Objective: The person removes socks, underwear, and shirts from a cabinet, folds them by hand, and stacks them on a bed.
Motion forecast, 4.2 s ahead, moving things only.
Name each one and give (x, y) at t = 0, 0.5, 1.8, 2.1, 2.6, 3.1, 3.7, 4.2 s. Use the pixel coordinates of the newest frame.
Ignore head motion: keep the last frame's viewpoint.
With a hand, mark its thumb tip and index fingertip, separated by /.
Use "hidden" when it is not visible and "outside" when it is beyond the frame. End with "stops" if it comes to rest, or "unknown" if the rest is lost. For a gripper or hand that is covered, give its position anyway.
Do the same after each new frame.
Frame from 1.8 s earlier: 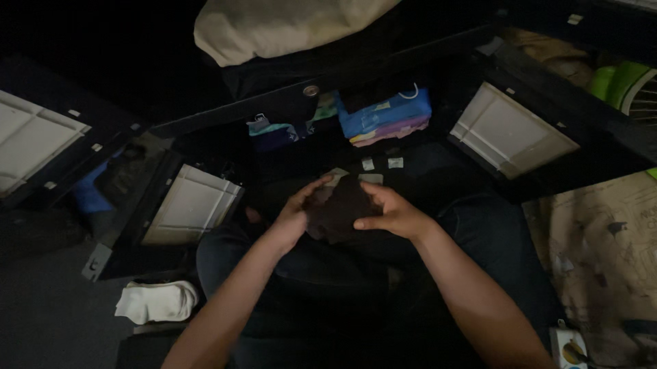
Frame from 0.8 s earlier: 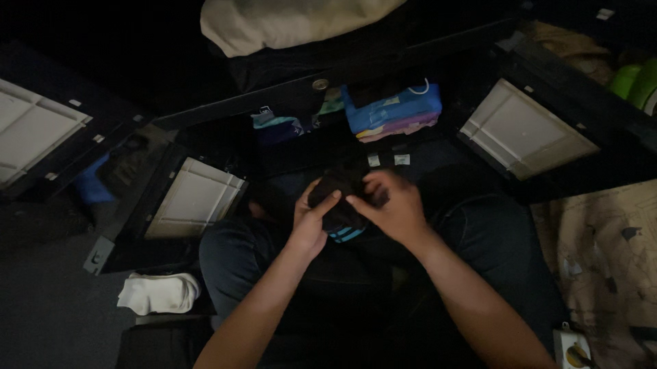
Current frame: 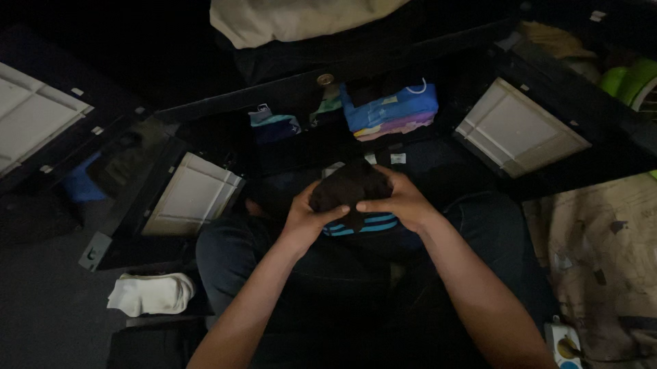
black underwear with blue stripes: (354, 197) (356, 195) (119, 359) outside outside outside outside outside
gray underwear with white waistband: (335, 168) (335, 168) (335, 168) (335, 168) (335, 168) (335, 168) (335, 168) (340, 194)
left hand: (349, 209)/(343, 186) (342, 190)/(343, 182) (96, 350)/(99, 342) outside outside outside (193, 281)/(190, 276) (325, 192)/(314, 182)
right hand: (359, 205)/(358, 172) (362, 199)/(363, 164) (154, 339)/(153, 328) (106, 361)/(103, 323) outside/(88, 359) (115, 367)/(111, 349) (261, 238)/(255, 238) (369, 196)/(363, 177)

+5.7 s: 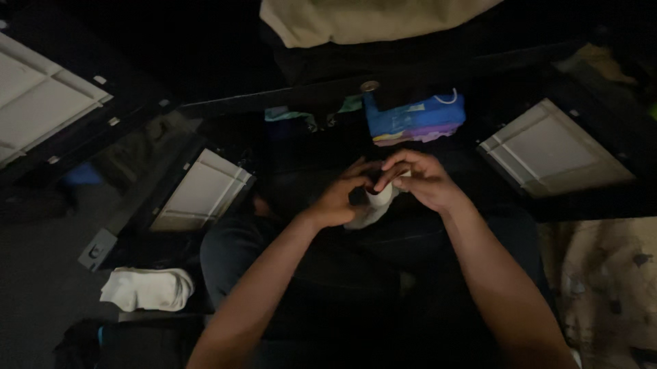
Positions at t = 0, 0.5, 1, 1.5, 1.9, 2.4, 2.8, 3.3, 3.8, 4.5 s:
gray underwear with white waistband: (376, 202) (427, 187) (491, 242) (429, 236) (407, 255) (418, 289) (417, 270) (374, 210) (580, 223) (528, 313)
left hand: (370, 208)/(379, 187) (345, 180)/(344, 168) (279, 171)/(287, 165) (433, 172)/(434, 157) (413, 180)/(414, 161) (415, 204)/(412, 193) (409, 195)/(404, 182) (322, 146)/(301, 142) (479, 153)/(469, 122) (436, 345)/(455, 346)
right hand: (396, 181)/(386, 168) (537, 151)/(541, 127) outside (456, 146)/(442, 132) (471, 170)/(457, 150) (432, 179)/(415, 106) (398, 184)/(408, 128) (429, 191)/(444, 146) (638, 191)/(656, 168) outside

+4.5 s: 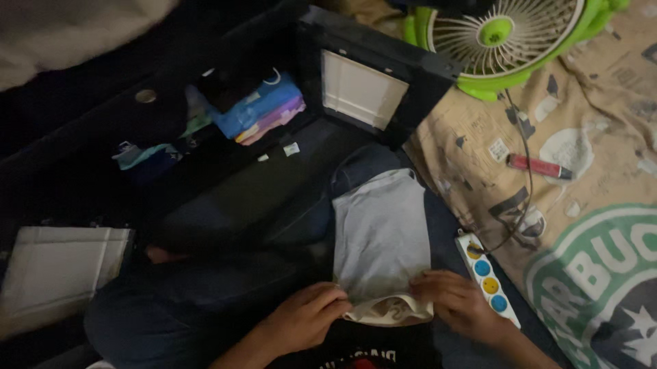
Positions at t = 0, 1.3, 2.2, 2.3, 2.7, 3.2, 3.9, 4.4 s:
gray underwear with white waistband: (382, 246) (386, 203) outside outside outside outside outside outside
left hand: (334, 316)/(347, 308) (348, 194)/(322, 186) (202, 326)/(192, 325) outside outside outside outside outside
right hand: (430, 302)/(419, 295) (414, 195)/(418, 185) (264, 245)/(264, 240) (225, 275)/(228, 267) outside outside outside (104, 79)/(59, 48)

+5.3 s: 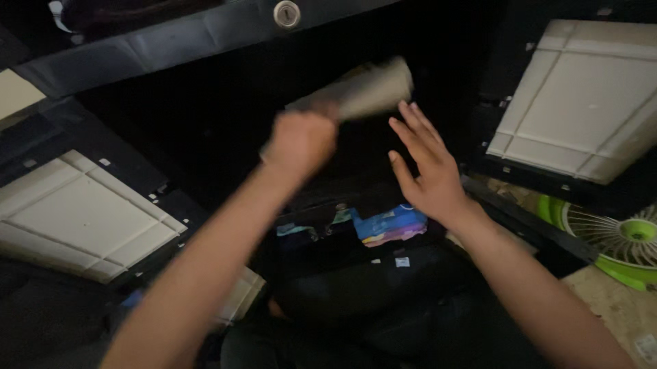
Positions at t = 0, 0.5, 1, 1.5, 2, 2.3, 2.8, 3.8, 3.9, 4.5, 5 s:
folded khaki garment: (344, 100) (360, 154) (289, 346) outside outside outside outside outside outside outside outside
left hand: (324, 132)/(322, 115) (323, 184)/(338, 154) outside outside (276, 276)/(272, 266) (276, 273)/(272, 263) outside outside outside outside outside
right hand: (391, 155)/(390, 126) (455, 127)/(384, 123) (363, 306)/(340, 283) outside/(269, 359) (322, 208)/(315, 174) (322, 255)/(312, 228) outside outside outside outside outside

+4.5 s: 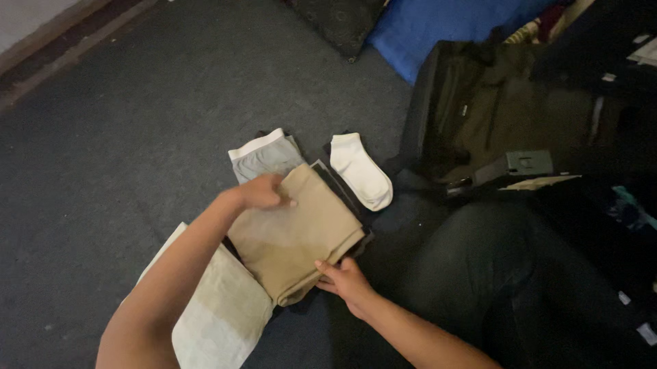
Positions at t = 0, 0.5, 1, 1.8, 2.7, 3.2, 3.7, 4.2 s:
folded khaki garment: (296, 234) (288, 222) (468, 284) stops
folded dark brown garment: hidden hidden hidden outside outside (510, 310) (483, 298) (487, 311)
left hand: (294, 203)/(286, 185) (324, 260)/(312, 210) (404, 260)/(411, 213) outside outside (447, 236)/(430, 216) (440, 249)/(430, 222) (438, 267)/(423, 226)
right hand: (320, 261)/(317, 260) (329, 255)/(333, 217) (508, 280)/(516, 251) outside outside (602, 332)/(583, 332) (561, 306)/(556, 283) (528, 331)/(547, 323)

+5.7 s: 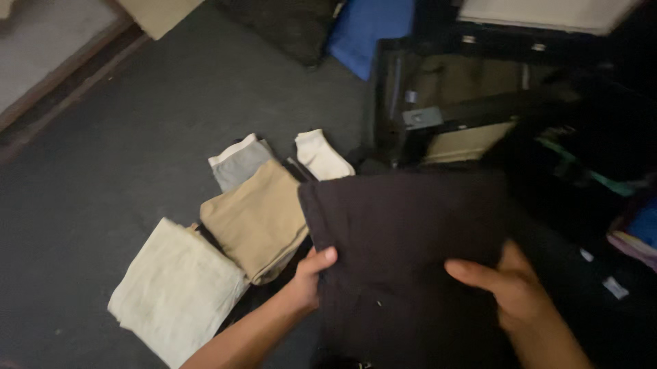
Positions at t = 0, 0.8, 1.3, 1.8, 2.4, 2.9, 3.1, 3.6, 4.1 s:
folded dark brown garment: (406, 264) (275, 221) (271, 218) (268, 215) (268, 213) (268, 213) (268, 213) hidden hidden
folded black garment: hidden hidden hidden hidden (434, 260) (407, 238) (326, 230) (286, 224) (265, 211)
left hand: (333, 252)/(358, 228) (254, 244)/(213, 228) (262, 245)/(237, 220) (302, 240)/(282, 215) (419, 237)/(401, 214) (362, 230)/(330, 199) (283, 216)/(248, 195) (298, 239)/(266, 213) (295, 237)/(270, 210)
right hand: (456, 265)/(460, 222) (326, 213)/(323, 184) (313, 215)/(302, 192) (311, 222)/(302, 198) (489, 270)/(508, 255) (462, 241)/(481, 211) (378, 197)/(398, 163) (317, 199)/(322, 169) (292, 210)/(285, 187)

